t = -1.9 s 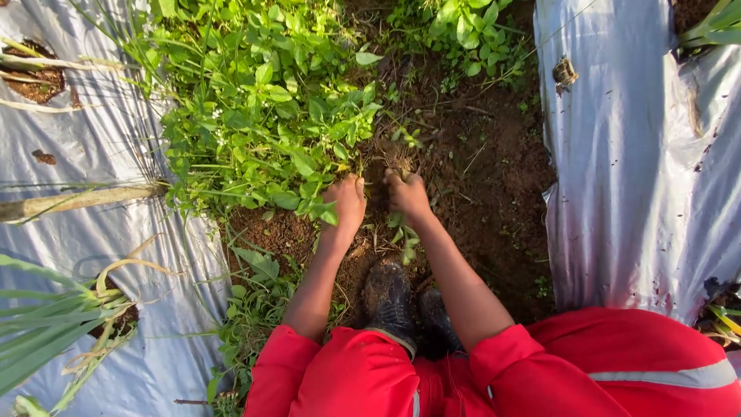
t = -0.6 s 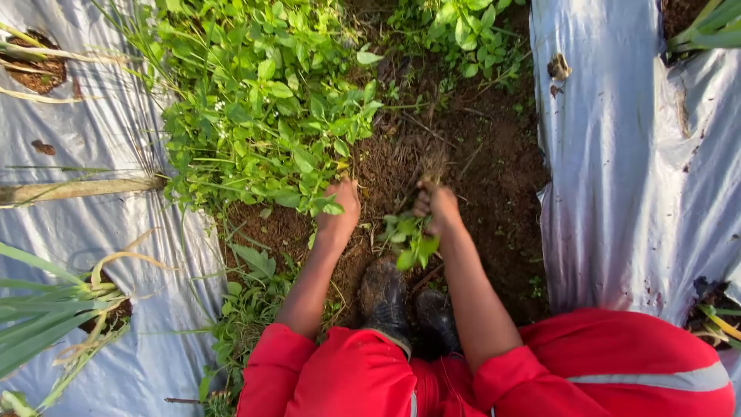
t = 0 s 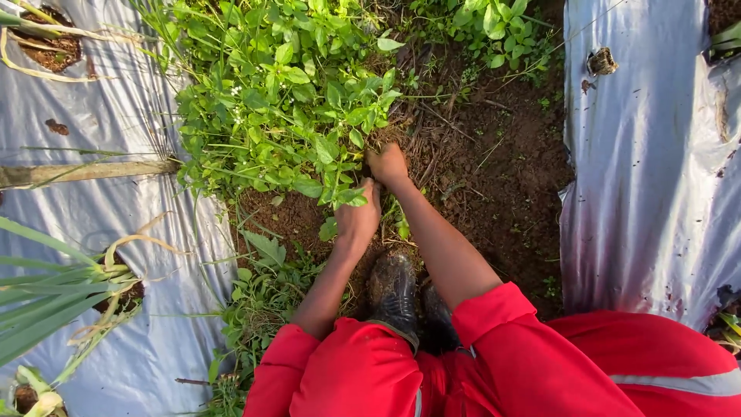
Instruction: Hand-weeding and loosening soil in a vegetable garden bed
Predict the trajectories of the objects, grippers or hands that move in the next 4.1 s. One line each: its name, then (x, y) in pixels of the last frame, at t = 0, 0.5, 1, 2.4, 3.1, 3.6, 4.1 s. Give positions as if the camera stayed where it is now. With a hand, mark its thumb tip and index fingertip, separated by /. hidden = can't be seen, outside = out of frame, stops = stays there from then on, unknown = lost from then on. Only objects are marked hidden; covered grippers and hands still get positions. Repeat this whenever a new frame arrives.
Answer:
leafy weed bunch with fibrous roots: (391, 185) (453, 174) (383, 208) (376, 212) (443, 215) (447, 194) (399, 209)
broad-leaved weed sprig: (336, 191) (340, 185) (354, 184) hidden hidden hidden hidden
left hand: (377, 190)/(378, 198) (385, 173)/(384, 195) (366, 169)/(362, 174) (353, 250)/(355, 245) (416, 175)/(414, 142) (383, 242)/(380, 218) (357, 262)/(352, 253)
right hand: (368, 156)/(376, 167) (453, 153)/(444, 166) (379, 159)/(376, 171) (379, 168)/(375, 173) (425, 175)/(422, 197) (460, 155)/(457, 173) (406, 170)/(399, 181)

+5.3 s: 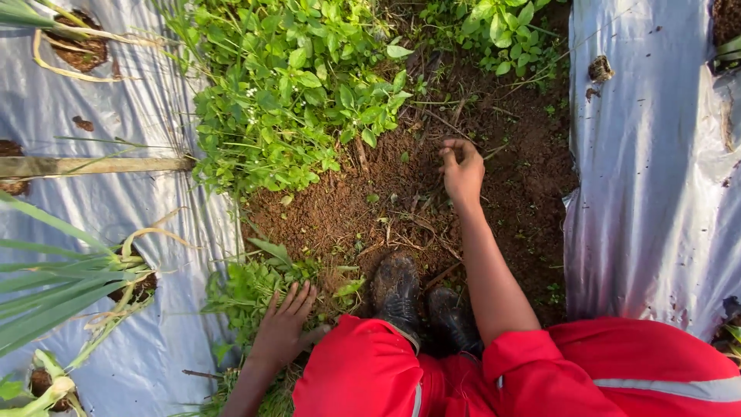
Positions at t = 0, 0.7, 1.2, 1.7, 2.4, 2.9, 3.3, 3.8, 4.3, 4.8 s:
thin weed stems: hidden (423, 144) hidden hidden (428, 142) (388, 181) (368, 203) (285, 272) hidden hidden
leafy weed bunch with soil-covered roots: (376, 110) (376, 110) (376, 110) (376, 110) (376, 110) (376, 110) (376, 110) (376, 110) (382, 111) (428, 120)
left hand: (328, 328)/(313, 288) (383, 212)/(387, 202) (389, 208)/(392, 199) (387, 213)/(393, 203) (400, 207)/(405, 201) (396, 171)/(401, 181) (354, 216)/(363, 209) (257, 244)/(269, 252) (341, 294)/(321, 259) (360, 244)/(351, 220)
right hand: (444, 148)/(441, 142) (416, 154)/(418, 148) (413, 103)/(419, 88) (417, 118)/(418, 113) (434, 155)/(426, 171) (379, 207)/(379, 214) (380, 174)/(364, 155) (387, 153)/(381, 150) (389, 78)/(382, 69) (458, 115)/(460, 114)

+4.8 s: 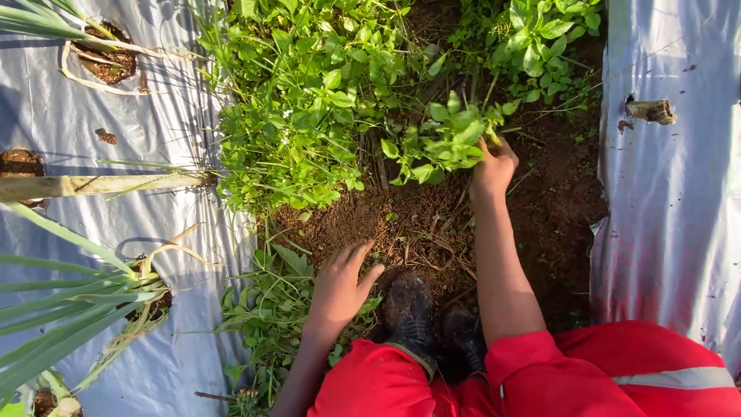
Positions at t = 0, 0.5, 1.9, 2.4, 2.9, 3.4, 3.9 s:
leafy weed bunch with soil-covered roots: (449, 141) (385, 195) (403, 134) (404, 210) (407, 202) (416, 200) (514, 171)
left hand: (383, 266)/(372, 240) (394, 212)/(376, 194) (392, 144)/(419, 147) (400, 198)/(412, 207) (404, 210)/(417, 218) (430, 240)/(438, 249) (427, 215)/(431, 215)
right hand: (480, 138)/(481, 137) (393, 218)/(389, 214) (433, 214)/(427, 220) (409, 163)/(406, 173) (403, 178)/(406, 186) (416, 197)/(417, 215) (531, 162)/(522, 167)

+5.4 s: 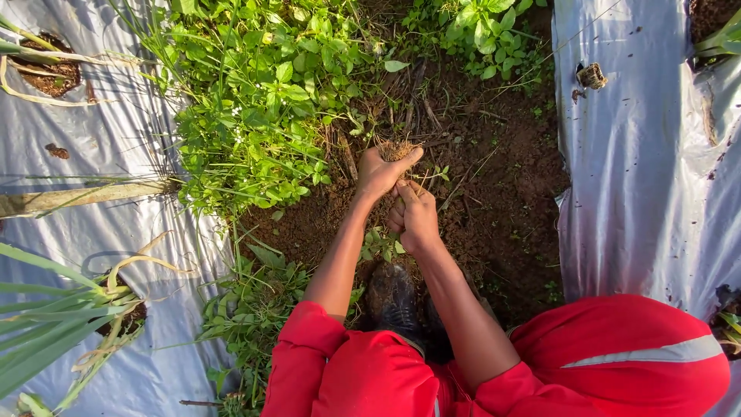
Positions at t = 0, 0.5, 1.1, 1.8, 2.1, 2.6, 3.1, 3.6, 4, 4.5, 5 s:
leafy weed bunch with soil-covered roots: (394, 191) (401, 191) (406, 190) (429, 204) (426, 202) (413, 201) (416, 162) (438, 161) (353, 200) (198, 317) (225, 322)
left hand: (419, 156)/(393, 163) (433, 146)/(410, 153) (409, 141)/(397, 148) (383, 154)/(367, 146) (378, 123)/(362, 128) (357, 135)/(352, 137) (367, 243)/(362, 234) (388, 210)/(375, 195) (350, 196)/(347, 189) (224, 313)/(225, 301) (319, 311)/(292, 273)
right hand: (399, 184)/(395, 195) (410, 184)/(404, 195) (415, 195)/(408, 208) (442, 189)/(433, 197) (438, 190)/(430, 198) (424, 179)/(416, 186) (397, 127)/(404, 128) (437, 146)/(434, 151) (345, 207)/(348, 203) (299, 176)/(293, 135) (348, 215)/(343, 190)

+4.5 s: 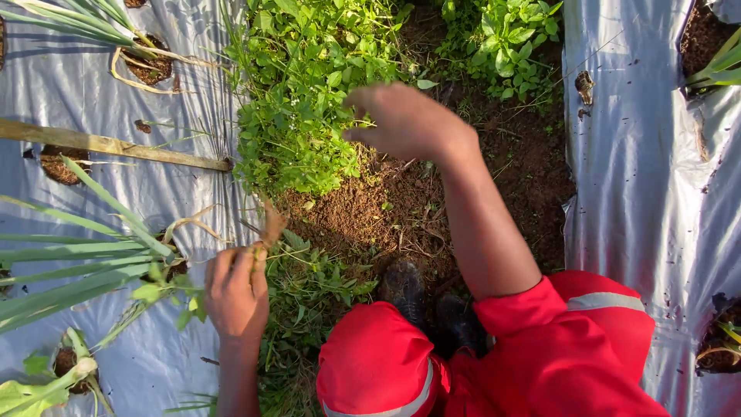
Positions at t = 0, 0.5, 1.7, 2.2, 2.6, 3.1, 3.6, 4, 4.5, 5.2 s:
leafy weed bunch with soil-covered roots: (237, 261) (253, 279) hidden hidden hidden hidden hidden hidden hidden hidden
left hand: (259, 259)/(260, 253) (336, 282)/(316, 249) (334, 300)/(323, 280) (331, 292)/(327, 278) (320, 300)/(313, 285) (312, 308)/(299, 280) (376, 101)/(372, 93) (377, 53)/(369, 62) (355, 115)/(356, 120) (359, 117)/(359, 126)
right hand: (343, 137)/(341, 109) (374, 189)/(372, 171) (540, 221)/(536, 220) unknown

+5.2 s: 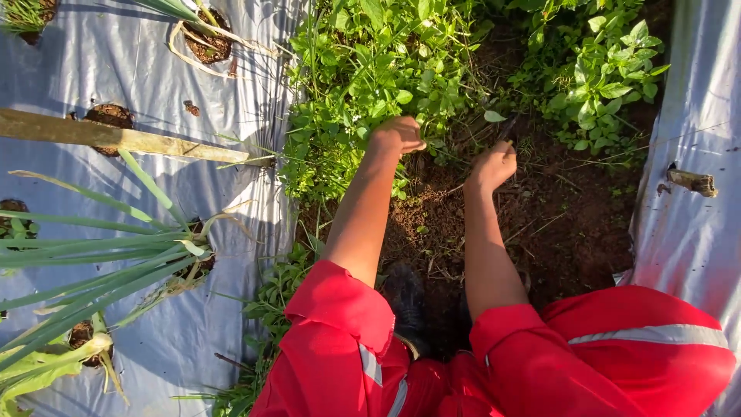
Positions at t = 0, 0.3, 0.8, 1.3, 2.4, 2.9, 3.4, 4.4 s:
small green weed tuft: hidden (472, 150) (505, 127) (438, 141) hidden (473, 68) (517, 83) (454, 96)
left hand: (419, 129)/(416, 139) (434, 120)/(427, 125) (408, 118)/(405, 94) (412, 108)/(402, 97) (457, 69)/(497, 32) (415, 104)/(429, 70) (436, 111)/(444, 102) (408, 127)/(402, 108)
right hand: (502, 143)/(492, 153) (450, 147)/(485, 139) (504, 127)/(510, 133) (429, 148)/(432, 141) (439, 121)/(451, 106) (462, 85)/(470, 75) (505, 90)/(510, 89) (444, 114)/(453, 105)

